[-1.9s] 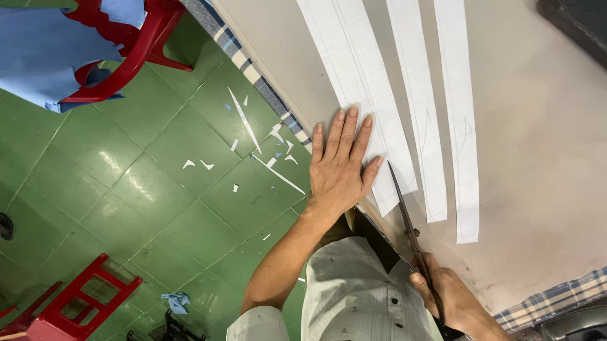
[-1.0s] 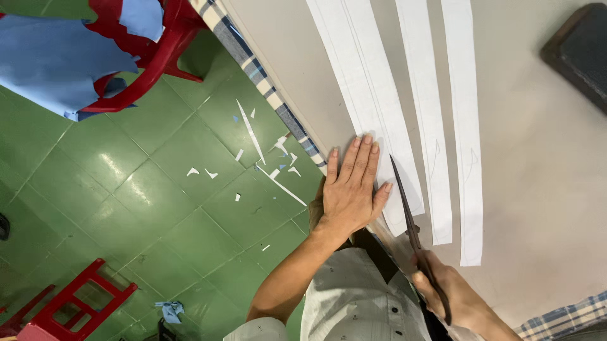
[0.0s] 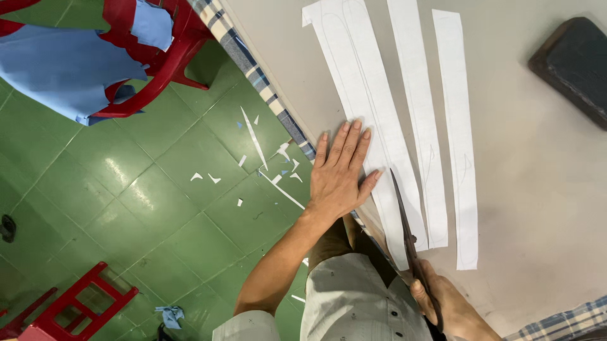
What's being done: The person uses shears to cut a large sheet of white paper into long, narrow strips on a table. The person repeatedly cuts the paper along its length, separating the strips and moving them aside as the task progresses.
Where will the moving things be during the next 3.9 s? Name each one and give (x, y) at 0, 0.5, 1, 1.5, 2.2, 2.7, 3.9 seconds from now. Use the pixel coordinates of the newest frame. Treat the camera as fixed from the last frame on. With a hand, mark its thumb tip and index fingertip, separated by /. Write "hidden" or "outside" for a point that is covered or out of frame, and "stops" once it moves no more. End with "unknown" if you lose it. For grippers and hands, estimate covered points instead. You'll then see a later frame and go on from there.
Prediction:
large dark metal shears: (409, 240) (404, 214) (403, 209) (397, 192) (390, 166) (389, 160) (379, 119)
left hand: (382, 169)/(368, 130) (380, 169)/(365, 128) (379, 169)/(363, 128) (355, 107)/(343, 62) (355, 102)/(340, 56) (352, 96)/(334, 48) (342, 65)/(328, 15)
right hand: (412, 282)/(406, 267) (404, 257)/(400, 252) (402, 253)/(401, 251) (395, 235)/(391, 224) (388, 205)/(391, 212) (388, 201)/(395, 206) (378, 155)/(381, 162)

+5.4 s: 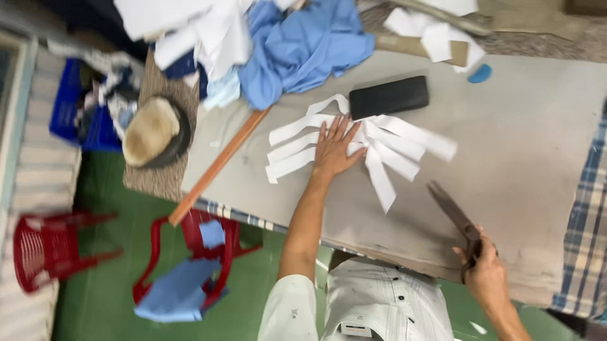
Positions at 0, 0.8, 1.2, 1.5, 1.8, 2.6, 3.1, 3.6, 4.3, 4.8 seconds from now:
large dark metal shears: (468, 230) (387, 207) (385, 200) (432, 211) (472, 222) (487, 235) (477, 229) (490, 269) (477, 278) (475, 277)
white paper strip with pointed end: (365, 153) (345, 156) (138, 122) (235, 150) (309, 171) (370, 223) (320, 205) (347, 216) (361, 223) (366, 226)
long white paper strip: (365, 144) (384, 191) stops
long white paper strip: (368, 131) (392, 174) stops
long white paper strip: (377, 121) (408, 170) stops
left hand: (366, 149)/(359, 122) (284, 184)/(272, 175) (127, 130)/(136, 136) (270, 171)/(268, 168) (369, 215)/(371, 213) (372, 221)/(339, 207) (346, 214)/(321, 201) (429, 272)/(429, 264) (428, 260)/(436, 263) (426, 259)/(436, 264)
right hand: (457, 252)/(481, 231) (370, 235)/(387, 228) (382, 230)/(389, 230) (438, 243)/(455, 251) (490, 258)/(491, 258) (508, 271)/(508, 256) (508, 268)/(502, 256) (530, 298)/(514, 288) (506, 308)/(496, 306) (501, 307)/(493, 305)

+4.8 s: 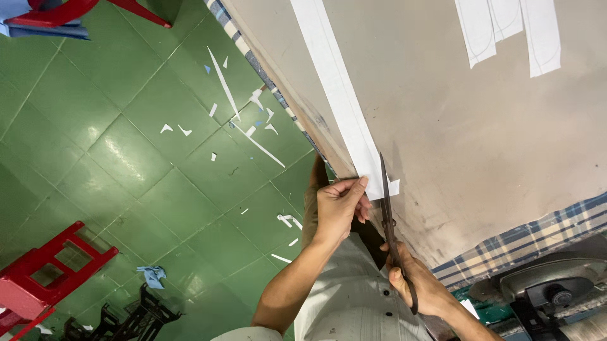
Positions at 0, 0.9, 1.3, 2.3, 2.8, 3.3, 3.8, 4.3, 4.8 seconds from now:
large dark metal shears: (388, 224) (393, 225) (397, 225) (408, 220) (389, 203) (386, 198) (386, 193) (373, 171) (363, 148)
white paper strip with pointed end: (336, 85) (337, 89) (336, 90) (335, 91) (323, 67) (320, 57) (319, 52) (313, 44) (306, 28)
left hand: (365, 179)/(369, 191) (365, 180)/(368, 192) (365, 181)/(369, 190) (366, 184)/(369, 190) (337, 139)/(327, 117) (340, 121)/(329, 80) (339, 120)/(323, 78) (336, 117)/(322, 76) (334, 116)/(320, 75)
right hand: (392, 266)/(377, 252) (398, 267)/(390, 257) (401, 266)/(394, 258) (423, 267)/(407, 246) (396, 248)/(386, 239) (387, 241)/(383, 233) (388, 235)/(386, 225) (369, 211)/(371, 213) (358, 188)/(361, 189)

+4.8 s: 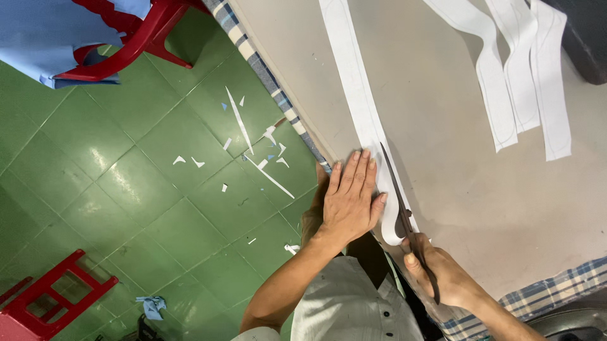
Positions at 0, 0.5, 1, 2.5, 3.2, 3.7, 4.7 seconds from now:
large dark metal shears: (404, 215) (401, 201) (396, 198) (382, 156) (377, 142) (373, 135) (371, 124)
white paper strip with pointed end: (367, 125) (364, 120) (364, 124) (360, 113) (356, 102) (356, 98) (354, 94)
left hand: (386, 194)/(374, 159) (386, 194)/(373, 158) (358, 115)/(348, 70) (354, 102)/(345, 60) (337, 42)/outside (336, 39)/outside (333, 37)/outside
right hand: (405, 256)/(401, 251) (403, 246)/(398, 241) (397, 240)/(394, 239) (380, 195)/(381, 197) (373, 179)/(374, 183) (369, 171)/(367, 175) (367, 166)/(362, 159)

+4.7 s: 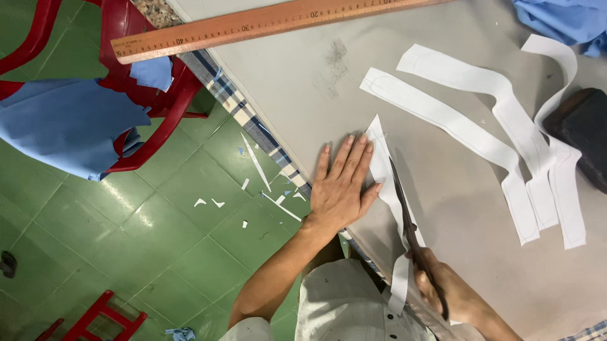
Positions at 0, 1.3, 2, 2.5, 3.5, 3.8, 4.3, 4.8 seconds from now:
large dark metal shears: (410, 228) (409, 212) (415, 211) (411, 201) (528, 262) (539, 269) (556, 293) (568, 294)
white paper strip with pointed end: (396, 210) (397, 207) (399, 208) (397, 208) (412, 257) (389, 214) (360, 151) (360, 151)
thin white paper offcut: (420, 239) (420, 239) (420, 239) (420, 239) (420, 239) (412, 234) (346, 225) hidden
left hand: (381, 183)/(371, 143) (381, 181)/(370, 141) (382, 182)/(371, 141) (381, 182)/(369, 141) (395, 176)/(363, 154) (387, 159)/(373, 149) (343, 314)/(344, 311) (525, 208)/(531, 196)
right hand: (413, 274)/(405, 261) (411, 253)/(411, 250) (420, 251)/(419, 250) (415, 243)/(418, 242) (496, 285)/(515, 281) (511, 293)/(522, 288) (533, 316)/(534, 304) (541, 319)/(545, 304)

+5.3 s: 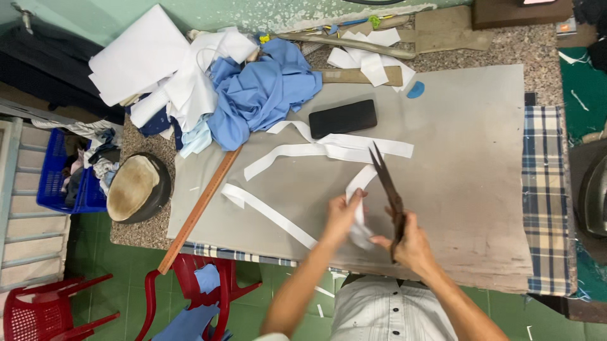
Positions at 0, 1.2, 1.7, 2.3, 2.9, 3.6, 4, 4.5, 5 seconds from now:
large dark metal shears: (395, 201) (490, 274) (486, 288) (462, 280) (465, 280) (469, 279) (473, 277) (476, 274) (443, 264)
long white paper strip: (356, 194) (328, 211) (348, 221) (355, 224) (357, 226) (359, 227) (360, 228) (361, 228) (348, 222)
left hand: (361, 191)/(360, 200) (401, 267)/(388, 261) (417, 265)/(424, 263) (416, 261)/(424, 264) (415, 262)/(425, 265) (415, 261)/(425, 266) (415, 260)/(425, 267) (415, 261)/(425, 266) (418, 264)/(425, 267)
right hand: (370, 237)/(395, 217) (519, 297)/(505, 284) (511, 308)/(506, 304) (488, 309)/(478, 307) (491, 311)/(489, 310) (492, 307)/(491, 303) (497, 305)/(502, 304) (502, 302)/(506, 301) (469, 286)/(469, 287)

